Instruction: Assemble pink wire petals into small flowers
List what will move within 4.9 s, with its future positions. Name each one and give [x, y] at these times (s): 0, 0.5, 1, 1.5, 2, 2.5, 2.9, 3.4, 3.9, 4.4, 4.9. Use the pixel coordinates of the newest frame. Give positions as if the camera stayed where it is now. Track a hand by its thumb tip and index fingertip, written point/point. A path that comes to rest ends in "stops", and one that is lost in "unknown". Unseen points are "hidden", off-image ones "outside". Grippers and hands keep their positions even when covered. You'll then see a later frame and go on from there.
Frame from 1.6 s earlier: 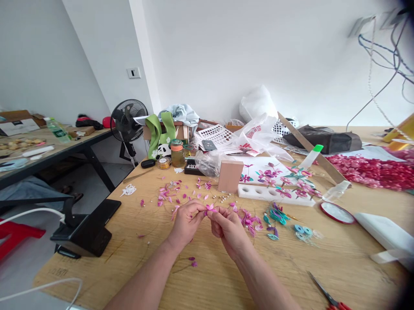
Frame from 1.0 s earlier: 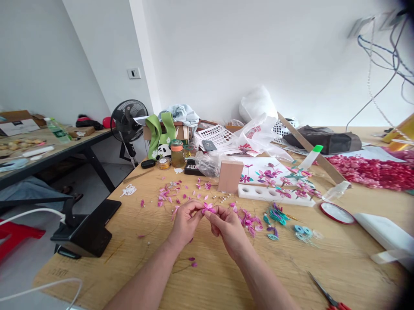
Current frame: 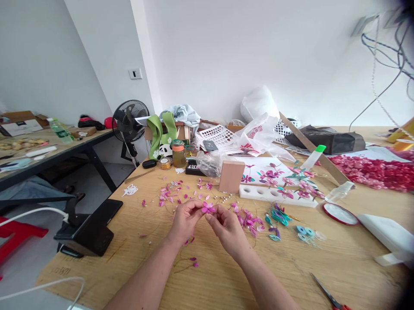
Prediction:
small pink wire flower: [208, 208] [208, 208] [205, 208] [205, 209] [205, 209] [206, 209] [207, 209] [206, 208] [195, 198] [203, 206] [199, 204]
left hand: [208, 208]/[208, 210] [208, 208]/[208, 210] [207, 208]/[207, 210] [207, 209]/[208, 210] [206, 208]/[208, 210] [206, 209]/[208, 210] [207, 210]/[208, 211] [207, 209]/[207, 211] [197, 203]/[195, 198] [207, 212]/[204, 206] [200, 212]/[200, 202]

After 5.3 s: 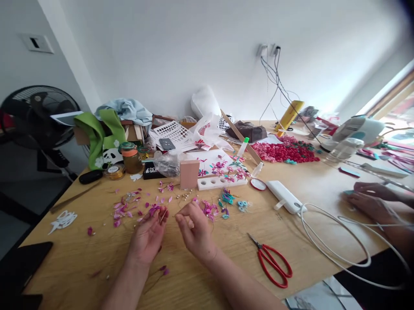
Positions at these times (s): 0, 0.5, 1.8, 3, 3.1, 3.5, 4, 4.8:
small pink wire flower: [155, 211] [160, 213] [213, 255] [209, 258] [207, 255] [200, 259] [189, 262] [184, 254]
left hand: [158, 214]/[155, 208] [162, 215]/[158, 212] [219, 261]/[216, 253] [216, 263]/[214, 260] [214, 263]/[211, 260] [206, 263]/[202, 262] [194, 266]/[191, 265] [190, 252]/[187, 257]
right hand: [179, 215]/[178, 221] [260, 226]/[259, 228] [232, 253]/[228, 249] [221, 257]/[217, 253] [223, 255]/[220, 252] [221, 256]/[211, 235] [222, 250]/[213, 238] [207, 273]/[204, 285]

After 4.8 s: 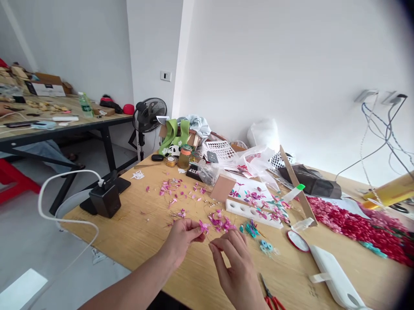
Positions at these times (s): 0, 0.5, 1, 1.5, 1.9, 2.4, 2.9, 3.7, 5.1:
small pink wire flower: [203, 227] [207, 231] [208, 234] [195, 211] [202, 223] [195, 208] [195, 209] [195, 210] hidden
left hand: [208, 228]/[204, 232] [201, 234]/[206, 239] [208, 234]/[208, 239] [196, 211]/[198, 214] [198, 223]/[203, 228] [196, 207]/[195, 212] [194, 219]/[200, 224] [194, 211]/[195, 215] [194, 218]/[198, 223]
right hand: [215, 246]/[211, 250] [211, 232]/[209, 240] [213, 217]/[217, 228] [203, 226]/[200, 234] [207, 212]/[208, 223] [208, 217]/[208, 227] [203, 217]/[203, 227] [202, 226]/[199, 235] [202, 217]/[201, 225]

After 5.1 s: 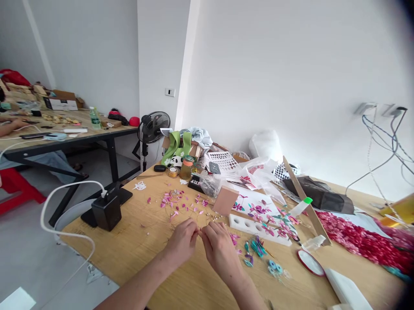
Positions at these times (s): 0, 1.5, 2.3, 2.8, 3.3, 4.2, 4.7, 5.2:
left hand: [195, 233]/[200, 238] [201, 206]/[200, 209] [201, 208]/[199, 211] [200, 206]/[197, 210] [199, 219]/[201, 224] [198, 206]/[194, 210] [197, 207]/[194, 206] [203, 215]/[201, 214]
right hand: [203, 232]/[203, 241] [202, 218]/[200, 225] [201, 223]/[198, 229] [200, 223]/[198, 230] [206, 220]/[203, 225] [203, 220]/[200, 226] [204, 220]/[203, 216] [197, 222]/[194, 225]

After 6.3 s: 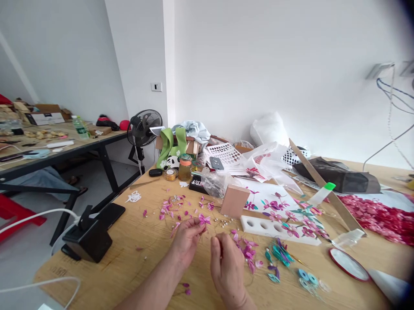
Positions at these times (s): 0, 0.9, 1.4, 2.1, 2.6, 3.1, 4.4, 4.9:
small pink wire flower: [204, 220] [206, 223] [205, 222] [205, 222] [209, 234] [211, 229] [205, 227] [219, 243]
left hand: [207, 224]/[204, 225] [209, 228]/[206, 228] [209, 226]/[206, 226] [206, 223]/[205, 230] [208, 233]/[213, 240] [213, 228]/[212, 234] [201, 228]/[204, 234] [213, 240]/[215, 248]
right hand: [213, 239]/[213, 246] [210, 238]/[206, 236] [215, 234]/[214, 226] [206, 242]/[202, 242] [217, 231]/[214, 234] [219, 222]/[218, 232] [212, 234]/[209, 241] [222, 222]/[222, 232]

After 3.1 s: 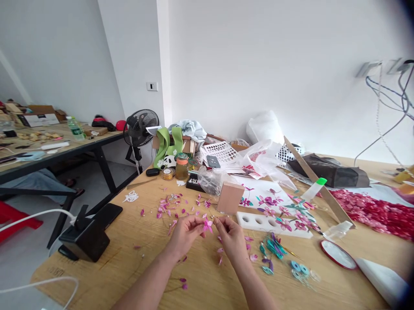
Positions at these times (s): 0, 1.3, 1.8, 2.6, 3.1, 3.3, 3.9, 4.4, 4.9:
small pink wire flower: [207, 226] [201, 223] [215, 239] [197, 213] [196, 213] [195, 215] [214, 237] [197, 213] [201, 216]
left hand: [209, 224]/[208, 229] [198, 225]/[200, 230] [209, 236]/[211, 243] [197, 215]/[195, 218] [198, 215]/[196, 221] [197, 217]/[195, 222] [210, 233]/[212, 242] [198, 214]/[195, 219] [203, 218]/[201, 222]
right hand: [214, 218]/[214, 228] [208, 230]/[205, 236] [217, 218]/[218, 228] [200, 235]/[199, 244] [201, 241]/[197, 250] [201, 241]/[198, 250] [217, 219]/[217, 228] [199, 231]/[201, 242] [214, 226]/[212, 232]

